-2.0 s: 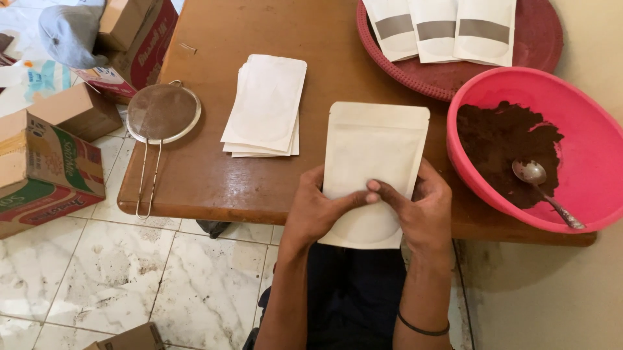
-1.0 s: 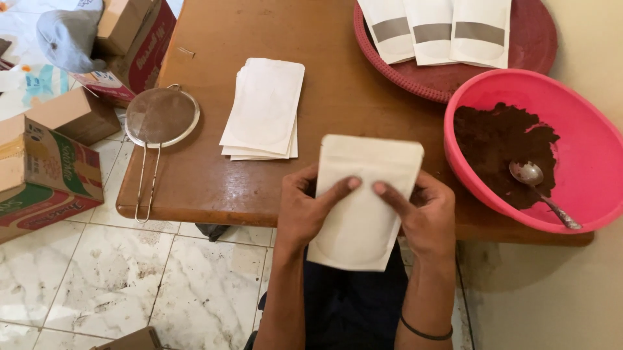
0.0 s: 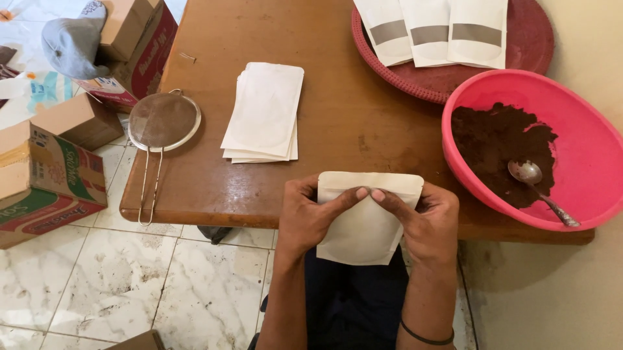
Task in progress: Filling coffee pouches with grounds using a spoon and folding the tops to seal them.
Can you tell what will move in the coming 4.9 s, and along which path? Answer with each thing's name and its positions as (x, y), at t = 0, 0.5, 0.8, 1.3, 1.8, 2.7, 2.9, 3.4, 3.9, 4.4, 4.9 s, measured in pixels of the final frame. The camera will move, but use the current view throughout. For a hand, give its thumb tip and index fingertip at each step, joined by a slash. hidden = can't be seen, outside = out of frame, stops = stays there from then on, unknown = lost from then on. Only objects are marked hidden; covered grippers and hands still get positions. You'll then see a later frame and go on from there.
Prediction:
white paper pouch with window: (365, 218) (370, 217) (368, 213) (369, 209) (394, 198) (581, 22) outside outside (497, 35) stops
left hand: (365, 193)/(352, 195) (357, 190)/(345, 190) (346, 187)/(336, 185) (340, 183)/(327, 180) (361, 187)/(354, 165) (559, 97)/(556, 73) outside outside (504, 50)/(505, 57) (429, 3)/outside (292, 92)/(244, 63)
right hand: (372, 193)/(383, 186) (390, 190)/(400, 179) (396, 189)/(406, 183) (412, 187)/(420, 183) (461, 181)/(460, 177) (436, 204)/(546, 95) (555, 74)/outside outside (592, 201)/(611, 157) (515, 173)/(535, 128) (325, 133)/(327, 107)

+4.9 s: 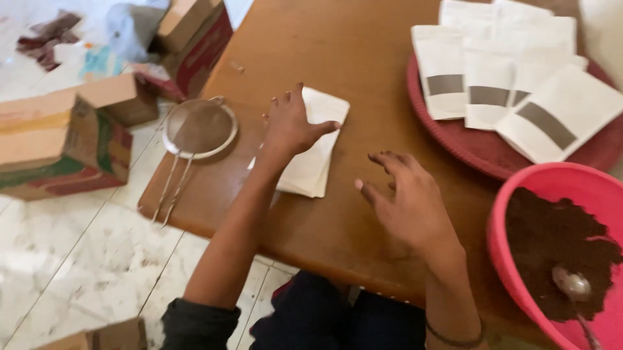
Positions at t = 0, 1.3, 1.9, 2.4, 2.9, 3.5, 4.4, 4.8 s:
white paper pouch with window: (304, 141) (439, 223) (458, 230) (447, 232) (478, 219) (457, 215) (440, 223) (420, 215)
pink bowl of coffee grounds: (574, 255) (574, 255) (574, 255) (574, 255) (574, 255) (574, 255) (574, 255) (585, 272)
left hand: (338, 127)/(298, 85) (445, 286)/(435, 138) (485, 284)/(486, 195) (503, 288)/(522, 228) (420, 172)/(396, 122) (384, 157)/(383, 160) (468, 254)/(462, 175) (450, 253)/(431, 161)
right hand: (361, 184)/(371, 156) (453, 233)/(441, 189) (517, 257)/(532, 268) (505, 267)/(482, 250) (518, 255)/(516, 239) (498, 249)/(503, 237) (513, 281)/(549, 264) (491, 269)/(507, 242)

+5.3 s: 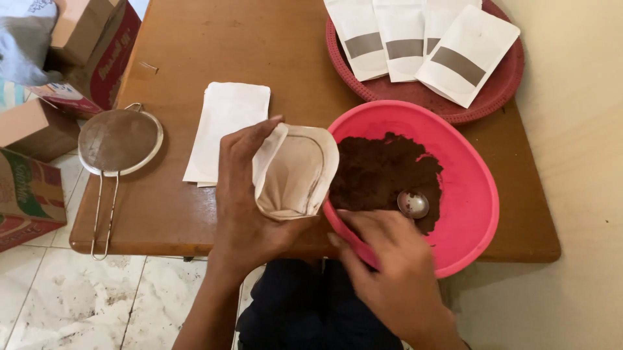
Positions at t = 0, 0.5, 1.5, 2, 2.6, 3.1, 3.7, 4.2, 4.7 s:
white paper pouch with window: (291, 177) (317, 252) (346, 260) (343, 254) (322, 231) (310, 189) (320, 176) (333, 172) (344, 169)
metal spoon: (414, 216) (410, 224) (444, 169) (416, 178) (420, 178) (462, 160) (494, 158) (482, 162) (475, 158)
left hand: (324, 199)/(275, 128) (334, 303)/(344, 204) (358, 314)/(366, 218) (359, 304)/(365, 212) (352, 287)/(347, 179) (343, 233)/(345, 150) (371, 217)/(377, 134) (380, 217)/(390, 130) (392, 216)/(399, 124)
right hand: (335, 236)/(342, 213) (407, 253)/(432, 265) (454, 189)/(455, 184) (438, 184)/(435, 172) (438, 164)/(432, 161) (498, 145)/(495, 142) (545, 138)/(540, 136) (527, 138)/(522, 139) (514, 129)/(509, 129)

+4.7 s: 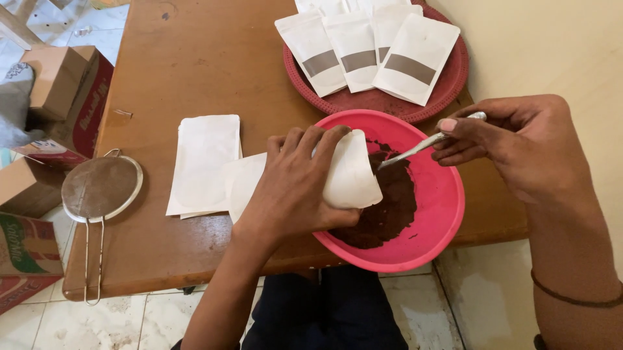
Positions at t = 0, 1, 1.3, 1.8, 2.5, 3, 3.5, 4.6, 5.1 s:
white paper pouch with window: (304, 180) (250, 182) (252, 183) (245, 181) (289, 233) (290, 224) (294, 219) (288, 183) (280, 178)
metal spoon: (413, 152) (262, 187) (271, 190) (340, 166) (393, 167) (392, 207) (386, 195) (409, 147) (409, 141)
left hand: (356, 216)/(345, 132) (285, 204)/(235, 132) (285, 207)/(233, 136) (279, 206)/(231, 133) (301, 270)/(309, 188) (317, 230)/(312, 181) (325, 222)/(312, 172) (323, 215)/(302, 138) (332, 201)/(316, 129)
right hand: (440, 121)/(438, 121) (319, 227)/(293, 214) (325, 228)/(308, 212) (454, 201)/(424, 185) (412, 179)/(410, 177) (420, 214)/(417, 199) (409, 184)/(407, 179) (451, 125)/(444, 119) (456, 114)/(451, 108)

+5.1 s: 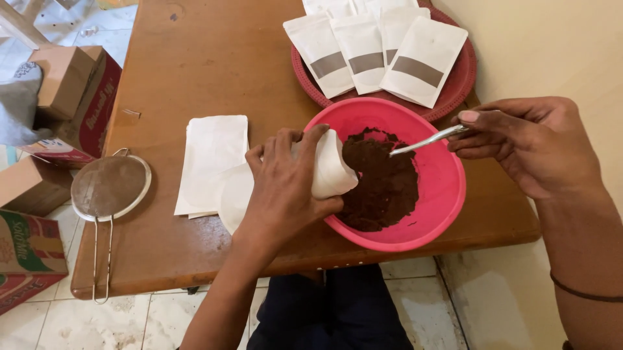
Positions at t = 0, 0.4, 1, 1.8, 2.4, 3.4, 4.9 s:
white paper pouch with window: (289, 180) (299, 178) (290, 181) (296, 206) (298, 202) (298, 193) (253, 197)
metal spoon: (419, 145) (382, 152) (334, 172) (383, 156) (400, 157) (362, 167) (392, 180)
left hand: (340, 203)/(325, 131) (344, 205)/(331, 130) (314, 204)/(282, 124) (324, 231)/(315, 155) (330, 227)/(311, 151) (342, 219)/(306, 142) (275, 231)/(234, 188)
right hand: (467, 118)/(461, 112) (411, 132)/(409, 126) (383, 193)/(370, 192) (399, 159)/(394, 149) (429, 140)/(425, 133) (395, 174)/(396, 161) (403, 190)/(410, 183)

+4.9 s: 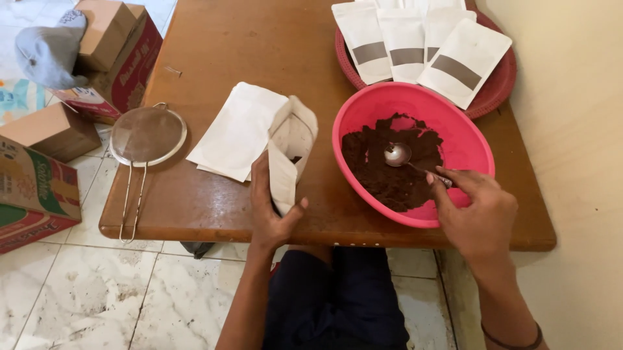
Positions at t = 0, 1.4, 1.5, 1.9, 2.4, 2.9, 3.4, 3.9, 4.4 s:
white paper pouch with window: (289, 160) (334, 150) (333, 147) (367, 138) (362, 145) (352, 153) (359, 165) (350, 161) (347, 174)
pink bowl of coffee grounds: (413, 155) (528, 174) (523, 172) stops
metal spoon: (420, 169) (508, 197) stops
left hand: (305, 196)/(272, 150) (323, 187)/(346, 166) (312, 178)/(345, 146) (345, 182)/(339, 156) (358, 198)/(350, 195) (357, 205)/(346, 194) (354, 205)/(341, 204) (345, 191)/(335, 204) (357, 195)/(346, 192)
right hand: (433, 177)/(440, 171) (531, 234)/(556, 224) (457, 224)/(456, 212) (353, 214)/(361, 196) (348, 215)/(352, 200) (340, 213)/(346, 195) (348, 205)/(356, 190) (351, 189)/(355, 184) (349, 209)/(355, 192)

